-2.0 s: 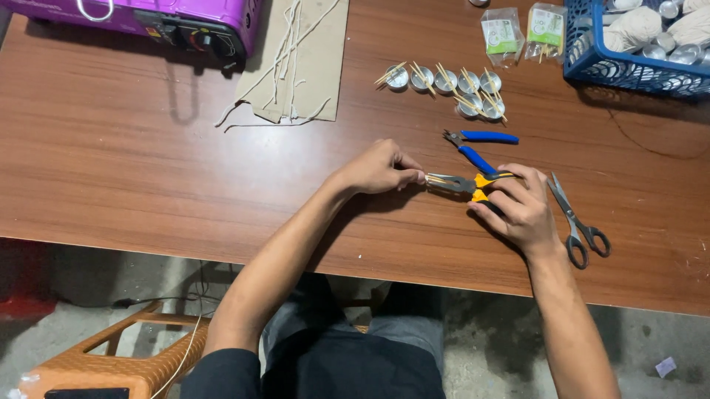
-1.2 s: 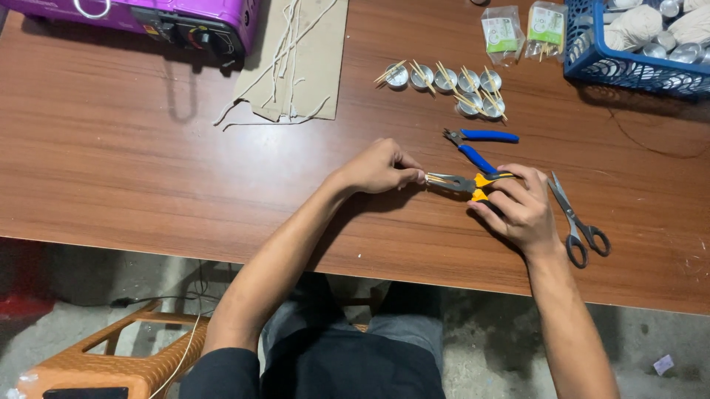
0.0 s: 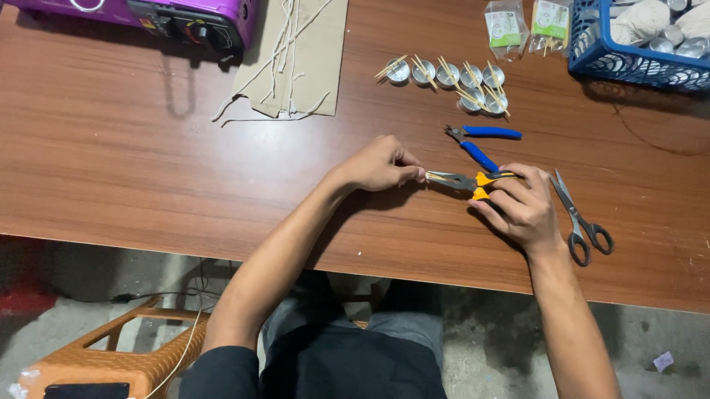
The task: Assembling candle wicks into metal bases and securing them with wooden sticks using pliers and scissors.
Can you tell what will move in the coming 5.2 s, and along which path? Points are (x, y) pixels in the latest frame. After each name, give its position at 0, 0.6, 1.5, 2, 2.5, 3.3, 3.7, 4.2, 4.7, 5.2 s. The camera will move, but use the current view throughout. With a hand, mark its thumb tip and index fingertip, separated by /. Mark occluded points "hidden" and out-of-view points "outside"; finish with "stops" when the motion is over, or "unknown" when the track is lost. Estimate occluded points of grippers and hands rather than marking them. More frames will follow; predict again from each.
yellow and black needle-nose pliers: (478, 184) (477, 186) (477, 187) (504, 170) (466, 184) (455, 175) stops
pair of wooden sticks clamping a wick: (435, 175) (434, 176) (434, 177) (436, 159) (440, 131) (444, 149) stops
left hand: (418, 173)/(427, 177) (419, 174)/(423, 181) (417, 173)/(421, 182) (419, 158)/(422, 171) (423, 137)/(430, 143) (428, 149)/(427, 166) (428, 154)/(436, 160) stops
right hand: (469, 198)/(492, 203) (470, 199)/(493, 204) (469, 201)/(493, 207) (492, 185)/(516, 194) (463, 196)/(453, 199) (456, 182)/(438, 194) (454, 184)/(453, 209) (443, 196)/(445, 205) (440, 210)/(438, 206) (455, 210)/(439, 193)

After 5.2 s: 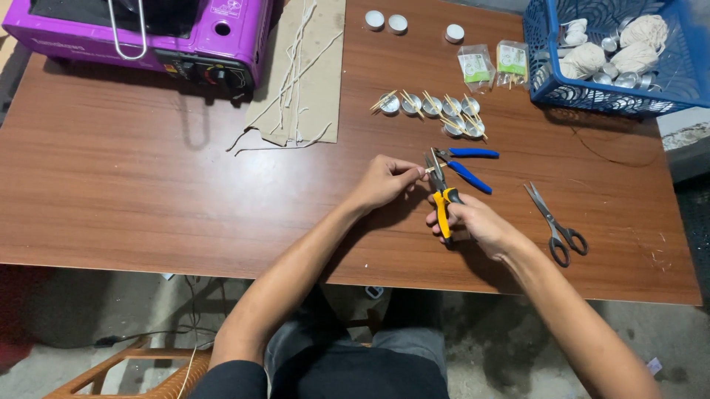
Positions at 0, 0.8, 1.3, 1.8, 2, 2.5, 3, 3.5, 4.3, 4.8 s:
yellow and black needle-nose pliers: (443, 193) (444, 195) (491, 189) (548, 152) (544, 152) stops
pair of wooden sticks clamping a wick: (434, 168) (436, 169) (427, 162) (426, 170) (427, 172) (426, 174) (419, 167) (421, 165) (419, 174) (421, 160)
left hand: (420, 173)/(428, 177) (422, 175)/(428, 179) (414, 169)/(419, 172) (415, 168)/(417, 183) (416, 169)/(415, 187) (413, 178)/(417, 184) (405, 151)/(410, 166) (375, 150)/(375, 172) (407, 172)/(406, 173) (406, 162)/(405, 163)
right hand: (449, 220)/(433, 207) (448, 224)/(436, 214) (495, 222)/(478, 200) (542, 160)/(561, 149) (539, 160)/(556, 148) (500, 160)/(496, 149) (430, 170)/(427, 169) (432, 171)/(430, 168) (428, 176)/(423, 170) (619, 53)/(626, 62)

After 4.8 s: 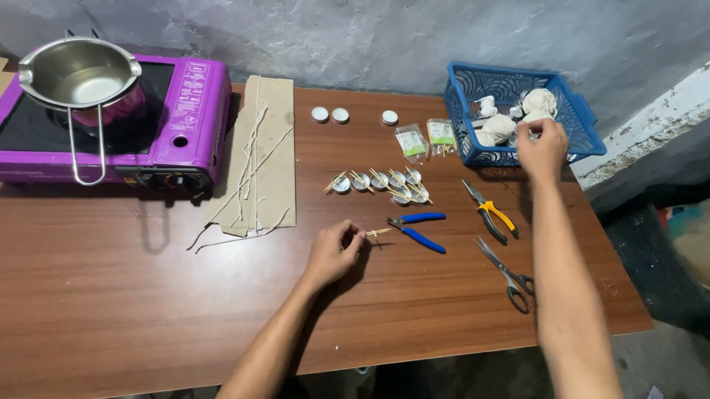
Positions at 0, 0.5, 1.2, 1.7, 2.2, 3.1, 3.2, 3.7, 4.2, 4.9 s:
pair of wooden sticks clamping a wick: (377, 232) (377, 229) (367, 222) (364, 219) (366, 217) (380, 195) stops
small aluminium tealight cup: hidden hidden (465, 144) (377, 199) stops
left hand: (364, 235)/(363, 236) (363, 233)/(361, 240) (357, 228)/(355, 228) (355, 224)/(355, 224) (356, 223)/(355, 224) (355, 218)/(354, 216) (355, 219)/(355, 217) (355, 221)/(356, 222) stops
right hand: (522, 124)/(529, 130) (511, 124)/(540, 145) (464, 157)/(471, 148) (386, 207)/(381, 206) (391, 206)/(386, 203) (398, 209)/(398, 205) (397, 209)/(398, 205) (395, 207)/(398, 205) (419, 207)/(423, 198) (436, 214)/(437, 211)

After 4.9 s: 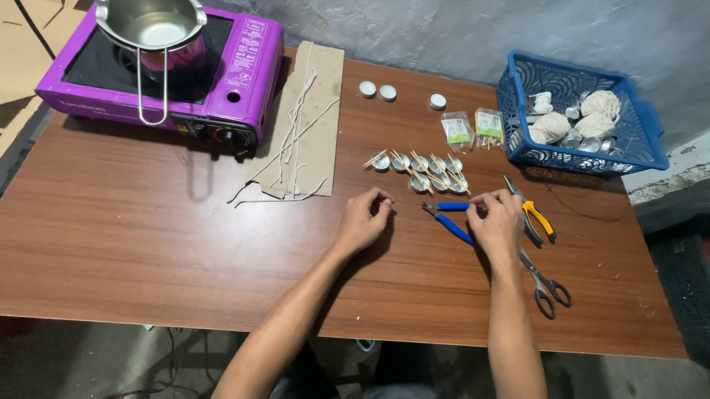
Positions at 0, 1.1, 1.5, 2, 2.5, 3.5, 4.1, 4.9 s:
left hand: (388, 203)/(392, 201) (386, 205)/(392, 203) (387, 204)/(392, 203) (387, 205)/(391, 203) (388, 205)/(392, 204) (386, 202)/(390, 202) (378, 194)/(385, 198) (316, 194)/(311, 184)
right hand: (473, 206)/(474, 203) (546, 196)/(554, 193) (532, 193)/(534, 189) (541, 199)/(539, 196) (542, 202)/(540, 197) (555, 197)/(554, 193) (476, 211)/(474, 206) (450, 230)/(463, 223)

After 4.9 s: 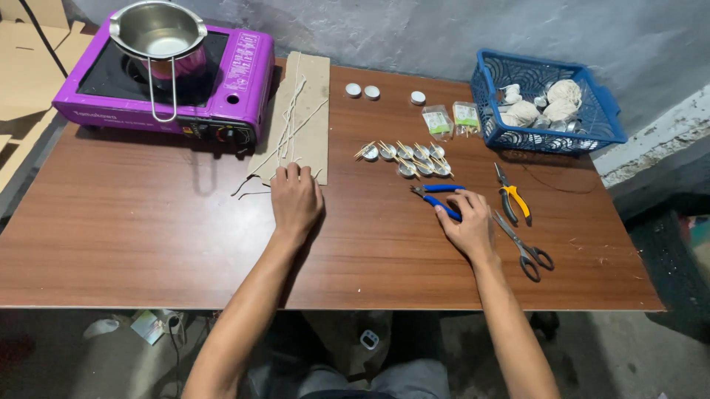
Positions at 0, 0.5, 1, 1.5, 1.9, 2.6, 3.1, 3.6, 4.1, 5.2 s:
black-handled scissors: (520, 245) (520, 251) (525, 262) (455, 274) (391, 239) (386, 233) (385, 226) (401, 228) (505, 255) (487, 243)
length of white wick string: (288, 186) (324, 190) (337, 209) (346, 208) (345, 199) (350, 204) (350, 208) (331, 202) (301, 183) (297, 186)
left hand: (312, 184)/(307, 175) (338, 200)/(337, 189) (364, 207)/(363, 203) (368, 204)/(367, 207) (366, 194)/(364, 200) (373, 203)/(371, 201) (373, 208)/(369, 203) (359, 196)/(359, 193) (325, 174)/(321, 168) (320, 170)/(322, 162)
right hand: (437, 208)/(448, 201) (520, 271)/(532, 262) (531, 281)/(545, 280) (448, 299)/(445, 287) (390, 255)/(395, 258) (382, 245)/(389, 256) (385, 229)/(391, 249) (419, 227)/(401, 257) (501, 269)/(524, 286) (467, 139)/(470, 133)

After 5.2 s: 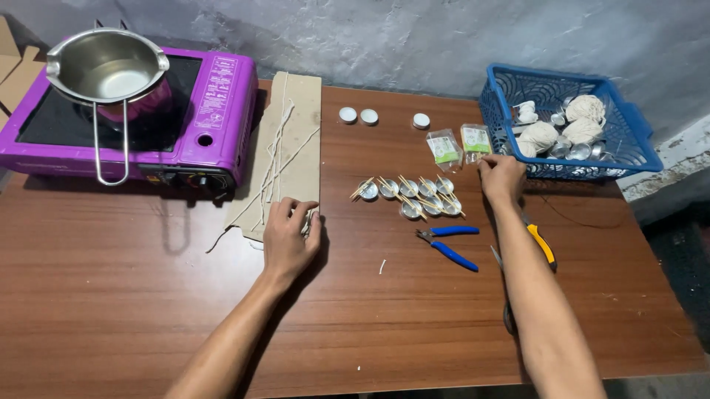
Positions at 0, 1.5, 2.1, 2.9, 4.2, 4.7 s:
pair of thin wooden sticks: hidden hidden hidden (480, 155) (397, 265) (393, 265)
left hand: (314, 217)/(316, 208) (314, 221)/(319, 212) (315, 220)/(319, 211) (315, 220)/(319, 211) (377, 268)/(382, 262) (380, 269)/(384, 262)
right hand: (480, 164)/(483, 158) (475, 161)/(478, 161) (478, 159)/(479, 160) (482, 156)/(481, 158) (407, 272)/(407, 267) (404, 267)/(402, 262)

